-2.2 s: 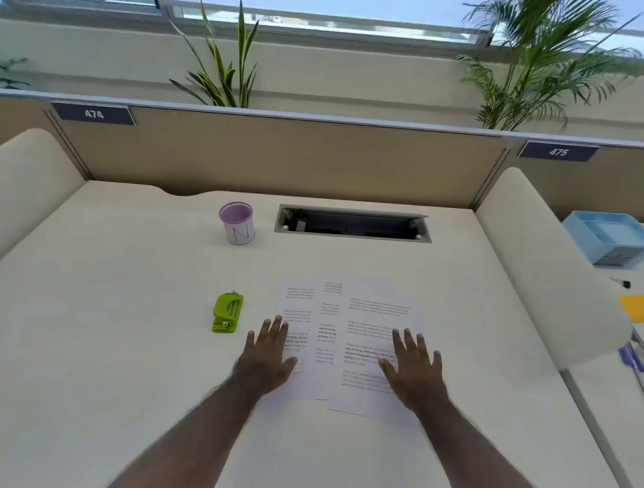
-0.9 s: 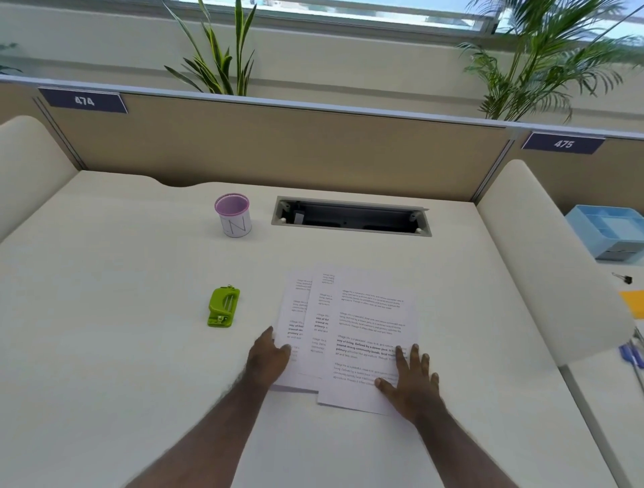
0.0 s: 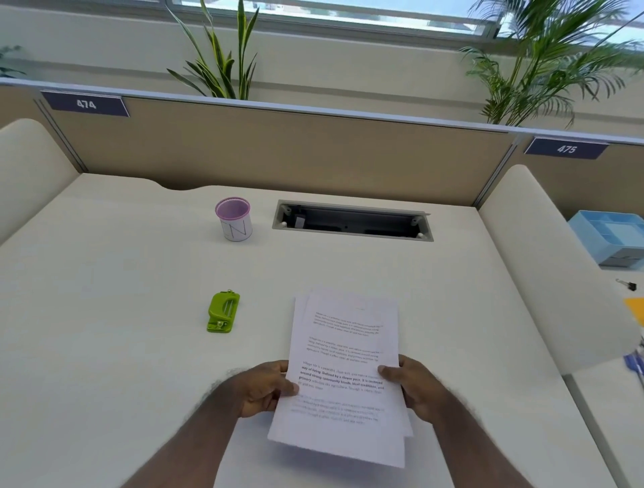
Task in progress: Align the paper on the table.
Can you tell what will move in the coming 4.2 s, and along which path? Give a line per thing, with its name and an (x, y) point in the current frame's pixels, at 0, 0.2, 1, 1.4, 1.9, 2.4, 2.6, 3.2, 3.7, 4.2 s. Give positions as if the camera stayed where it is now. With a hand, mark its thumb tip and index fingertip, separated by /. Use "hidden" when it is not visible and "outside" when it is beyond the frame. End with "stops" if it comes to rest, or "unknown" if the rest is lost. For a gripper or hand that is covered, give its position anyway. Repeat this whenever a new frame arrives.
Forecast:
stack of printed paper sheets: (344, 374) (345, 353) (354, 301) (355, 303) (351, 297) (353, 300) (352, 296) (346, 312) (340, 314) (366, 301)
left hand: (299, 391)/(310, 374) (298, 354)/(301, 340) (323, 296)/(325, 284) (326, 293)/(326, 279) (317, 280)/(323, 272) (280, 286)/(285, 274) (279, 290)/(284, 280) (289, 305)/(291, 295) (290, 303)/(294, 295) (293, 306)/(298, 296)
right hand: (377, 370)/(372, 363) (378, 355)/(374, 347) (379, 314)/(379, 305) (380, 307)/(380, 295) (381, 312)/(390, 292) (395, 328)/(393, 318) (407, 315)/(402, 307) (394, 323)/(396, 314) (395, 329)/(413, 332) (394, 309)/(391, 299)

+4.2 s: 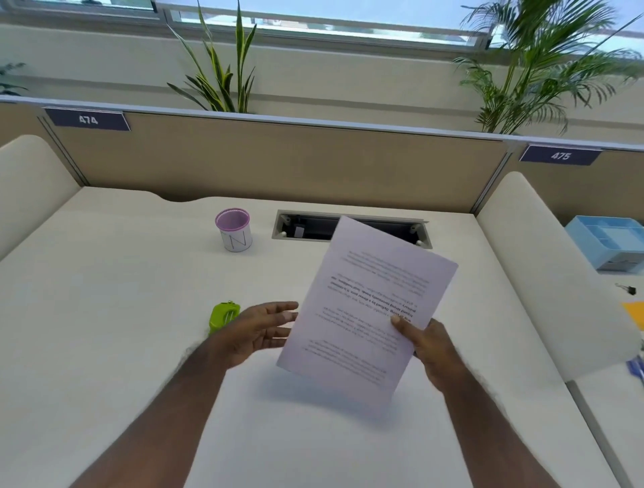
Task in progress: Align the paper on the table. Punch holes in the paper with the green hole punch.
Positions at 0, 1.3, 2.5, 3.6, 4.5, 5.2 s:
stack of printed paper sheets: (366, 310) (347, 317) (320, 324) (322, 351) stops
green hole punch: (223, 315) (223, 315) (223, 315) (222, 319) (262, 323) (263, 324)
left hand: (293, 316)/(299, 306) (295, 314)/(300, 303) (280, 337)/(282, 326) (220, 320)/(215, 327) (257, 329)/(259, 332) (261, 330)/(265, 331)
right hand: (394, 319)/(392, 308) (381, 348)/(380, 336) (387, 335)/(401, 328) (351, 355)/(348, 351) stops

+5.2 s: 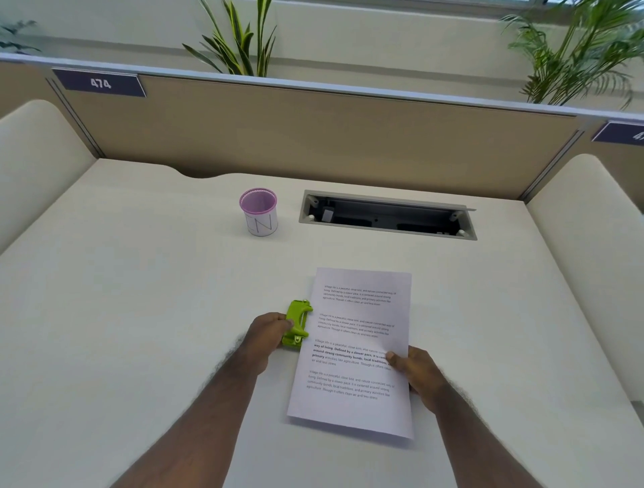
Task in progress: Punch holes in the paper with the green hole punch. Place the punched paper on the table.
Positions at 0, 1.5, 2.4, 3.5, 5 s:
stack of printed paper sheets: (355, 348) (354, 350) (385, 349) (444, 328) (460, 318)
green hole punch: (297, 324) (305, 328) (268, 310) (252, 313) (252, 313)
left hand: (291, 326)/(295, 327) (305, 331)/(300, 330) (265, 307)/(258, 311) (394, 332)/(410, 323) (311, 334)/(317, 313)
right hand: (386, 355)/(381, 350) (384, 355)/(380, 352) (421, 363)/(413, 349) (489, 335)/(484, 332) (401, 355)/(394, 334)

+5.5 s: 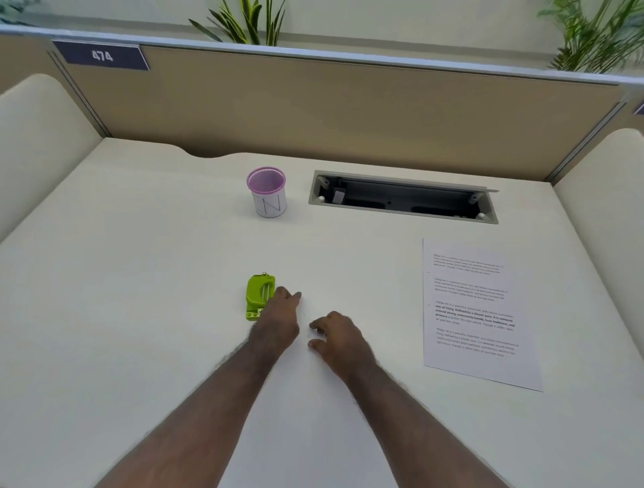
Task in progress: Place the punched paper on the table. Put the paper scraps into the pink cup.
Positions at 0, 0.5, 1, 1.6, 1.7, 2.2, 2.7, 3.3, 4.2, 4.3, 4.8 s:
left hand: (282, 317)/(296, 293) (292, 331)/(287, 318) (290, 322)/(289, 327) (284, 319)/(291, 321) (283, 308)/(286, 315) (251, 230)/(255, 237) (253, 175)/(257, 181) (250, 170)/(257, 170) (235, 230)/(236, 214) (232, 256)/(231, 237) (227, 307)/(217, 285)
right hand: (312, 341)/(311, 326) (308, 322)/(309, 310) (306, 311)/(305, 314) (322, 302)/(313, 307) (329, 293)/(320, 298) (311, 241)/(305, 247) (275, 176)/(276, 191) (272, 180)/(267, 183) (298, 234)/(296, 227) (307, 271)/(305, 262) (293, 334)/(301, 309)

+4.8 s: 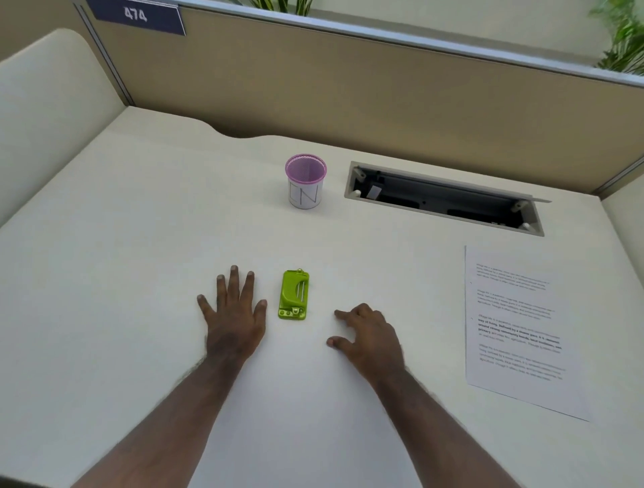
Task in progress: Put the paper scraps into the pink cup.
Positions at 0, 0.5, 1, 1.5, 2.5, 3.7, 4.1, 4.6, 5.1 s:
right hand: (329, 338)/(337, 311) (337, 329)/(334, 331) (365, 281)/(358, 281) (330, 179)/(329, 189) (329, 179)/(326, 178) (335, 318)/(338, 326) (347, 313)/(345, 318) (335, 322)/(333, 327) (343, 318)/(336, 317)

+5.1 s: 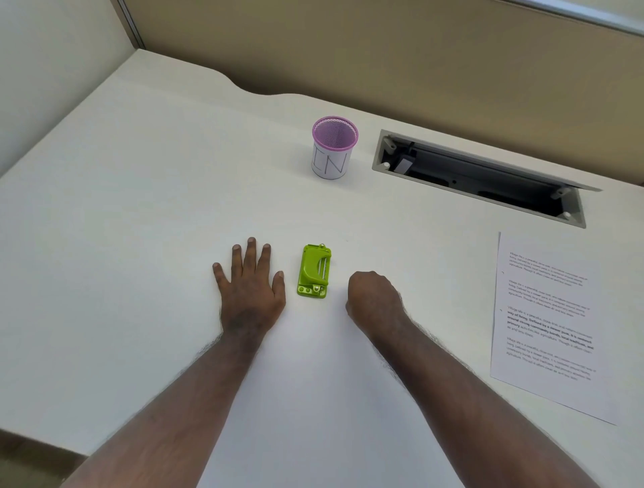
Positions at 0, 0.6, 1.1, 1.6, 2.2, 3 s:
right hand: (365, 300)/(358, 298) (372, 251)/(369, 257) (357, 238)/(354, 244) (354, 233)/(351, 228) (378, 172)/(376, 179) (345, 126)/(338, 130)

